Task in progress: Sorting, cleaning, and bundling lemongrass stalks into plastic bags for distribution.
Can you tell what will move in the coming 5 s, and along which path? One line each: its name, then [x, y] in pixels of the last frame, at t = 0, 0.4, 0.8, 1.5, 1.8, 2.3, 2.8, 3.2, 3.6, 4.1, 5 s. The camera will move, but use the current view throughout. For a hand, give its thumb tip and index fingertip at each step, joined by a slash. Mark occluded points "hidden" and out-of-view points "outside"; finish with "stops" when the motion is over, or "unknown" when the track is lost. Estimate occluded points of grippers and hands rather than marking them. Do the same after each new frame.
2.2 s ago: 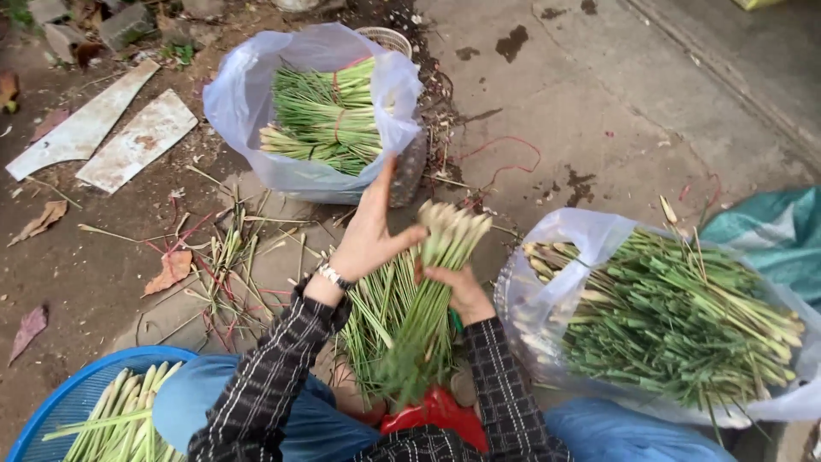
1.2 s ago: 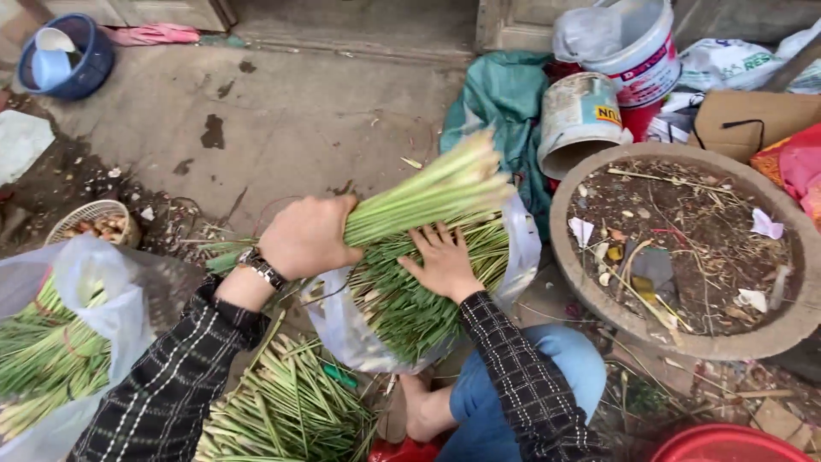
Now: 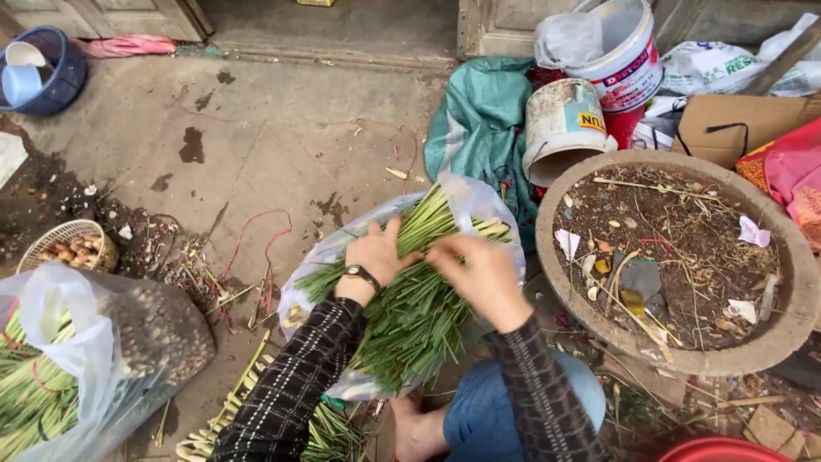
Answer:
bundle of lemongrass stalks: [391, 241] [408, 246] [405, 245] [406, 241] [410, 251] [416, 262] stops
translucent plastic bag of lemongrass: [404, 289] [401, 291] [402, 281] [424, 308] stops
single lemongrass stalk: hidden hidden hidden hidden hidden hidden hidden hidden hidden [298, 369] [166, 443]
left hand: [419, 254]/[394, 220] [426, 275]/[432, 243] [405, 245]/[415, 224] [414, 269]/[410, 235] [400, 270]/[404, 240] [234, 459]/[232, 453] [294, 429]/[295, 434] [296, 413]/[270, 419] [272, 407]/[265, 401] [265, 363]/[257, 368] outside
right hand: [433, 255]/[433, 248] [488, 207]/[491, 200] [507, 201]/[505, 193] [408, 318]/[426, 271] [396, 312]/[410, 269] [258, 421]/[245, 419] [347, 409]/[351, 393] [342, 413]/[340, 402] [348, 407]/[350, 402] [309, 380]/[301, 374] [250, 440]/[253, 436]

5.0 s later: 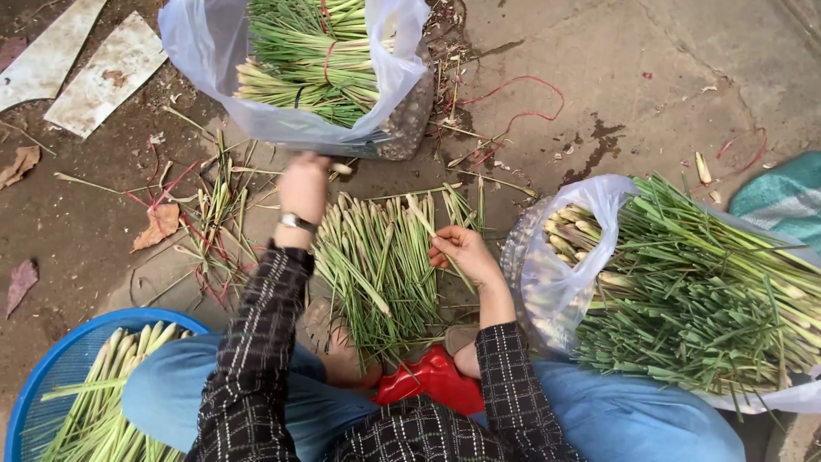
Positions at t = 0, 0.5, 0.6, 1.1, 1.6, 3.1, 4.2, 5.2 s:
bundle of lemongrass stalks: hidden hidden hidden hidden hidden hidden [430, 279] [403, 262]
single lemongrass stalk: [331, 168] [111, 308] [45, 336] [142, 342] stops
single lemongrass stalk: [362, 282] [360, 283] [365, 285] [380, 243] [413, 277] [447, 275] hidden hidden
left hand: [318, 167]/[326, 168] [116, 286]/[118, 259] [26, 327]/[27, 311] [339, 258]/[336, 233] [379, 254]/[392, 261] [383, 276]/[356, 256] [426, 284]/[415, 261] [397, 242]/[397, 239]
right hand: [433, 238]/[432, 236] [362, 288]/[368, 265] [378, 311]/[389, 292] [397, 249]/[402, 230] [427, 224]/[419, 223] [440, 241]/[441, 237] [423, 248]/[447, 241] [394, 192]/[412, 194]

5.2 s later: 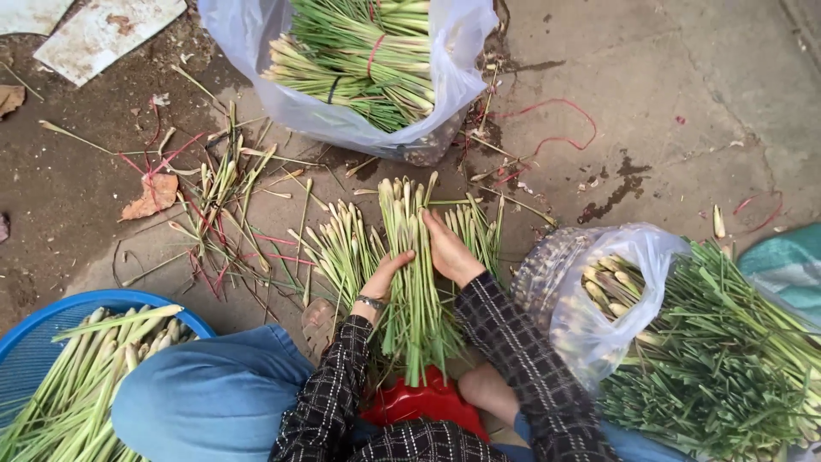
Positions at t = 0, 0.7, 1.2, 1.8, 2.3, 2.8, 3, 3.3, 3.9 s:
bundle of lemongrass stalks: [413, 276] [441, 255] [439, 267] [394, 213] [459, 335] [453, 289] [444, 292] [449, 310] [450, 294]
left hand: [407, 253]/[403, 247] [416, 258]/[419, 245] [447, 316]/[424, 242] [438, 251]/[423, 227] [451, 345]/[496, 357] [452, 341]/[413, 268] [455, 323]/[424, 277] [461, 349]/[449, 315] [402, 256]/[399, 246]
right hand: [426, 209]/[436, 210] [418, 278]/[432, 242] [413, 297]/[432, 254] [441, 276]/[460, 217] [485, 257]/[437, 252] [470, 254]/[476, 233] [453, 268]/[464, 238] [476, 280]/[434, 244] [475, 254]/[451, 230]

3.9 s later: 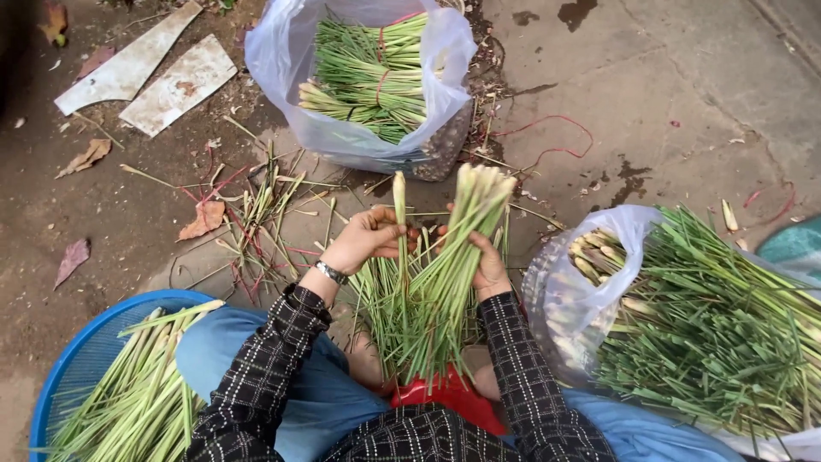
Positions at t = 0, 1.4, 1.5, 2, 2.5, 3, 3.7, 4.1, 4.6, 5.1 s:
bundle of lemongrass stalks: [452, 269] [418, 277] [419, 275] [419, 276] [416, 283] [432, 275] [424, 284] [425, 286] [432, 299] [433, 297]
left hand: [403, 229]/[401, 222] [421, 234]/[384, 205] [403, 230]/[387, 213] [416, 234]/[376, 209] [425, 308]/[422, 273] [441, 307]/[402, 242] [422, 247]/[398, 233] [406, 244]/[402, 213] [305, 172]/[308, 163] [434, 226]/[436, 198]
right hand: [470, 230]/[451, 214] [426, 260]/[424, 245] [429, 261]/[426, 245] [420, 262]/[419, 245] [475, 233]/[441, 214] [446, 240]/[451, 224] [438, 258]/[435, 240] [431, 261]/[433, 236] [411, 287]/[411, 248] [426, 259]/[426, 244]

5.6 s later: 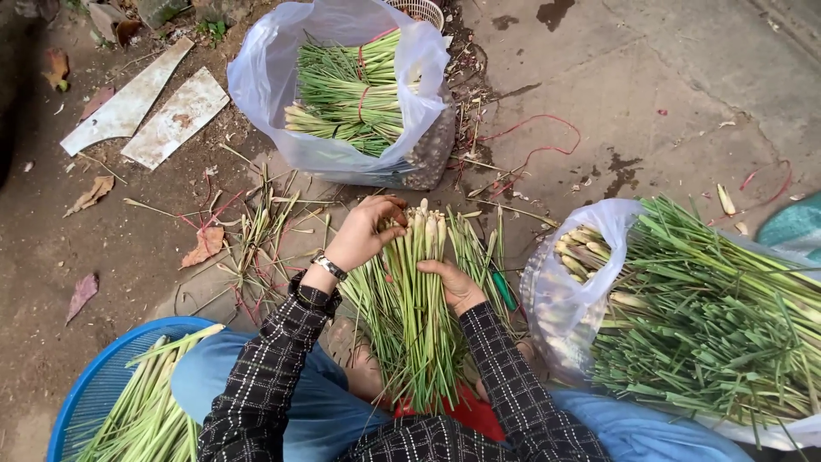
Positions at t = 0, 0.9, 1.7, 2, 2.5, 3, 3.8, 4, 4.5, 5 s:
bundle of lemongrass stalks: [423, 302] [423, 300] [403, 284] [434, 256] [707, 301] outside [700, 262] [694, 293] [655, 270] [721, 285]
translucent plastic bag of lemongrass: [680, 318] [680, 318] [680, 318] [680, 318] [680, 318] [636, 305] [671, 320] [676, 308] [683, 312] [697, 325]
left hand: [406, 235]/[402, 222] [418, 240]/[419, 220] [404, 203]/[404, 179] [456, 237]/[436, 178] [667, 348]/[766, 213] outside [760, 306]/[776, 295] [760, 358]/outside [696, 326]/[732, 327] [754, 395]/[819, 327]
right hand: [426, 268]/[420, 256] [430, 266]/[427, 249] [417, 255]/[417, 239] [423, 254]/[447, 206] [725, 319]/[747, 275] outside outside outside outside outside

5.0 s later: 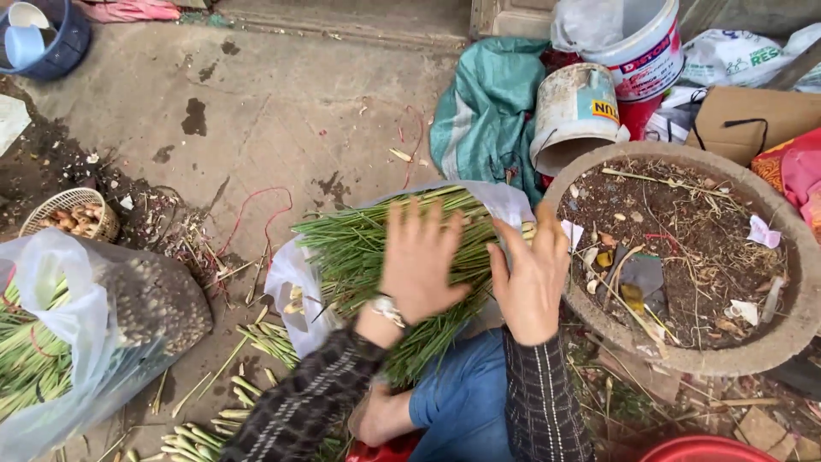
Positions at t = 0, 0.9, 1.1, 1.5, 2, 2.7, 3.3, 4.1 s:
bundle of lemongrass stalks: [391, 237] [401, 237] [411, 244] [418, 253] [389, 264] [389, 264] hidden hidden
translucent plastic bag of lemongrass: [398, 276] [398, 276] [400, 270] [399, 272] [405, 278] [483, 257] stops
left hand: [468, 286]/[456, 214] [433, 285]/[423, 231] [494, 300]/[484, 244] [485, 277]/[512, 256] [494, 277]/[507, 261] outside [279, 396]/[263, 411] [205, 418]/[202, 409]
right hand: [486, 239]/[487, 218] [456, 243]/[452, 229] [524, 255]/[551, 243] [539, 235]/[555, 232] [471, 273]/[498, 251] [324, 414]/[323, 411] [302, 345]/[304, 322] [230, 388]/[227, 375]

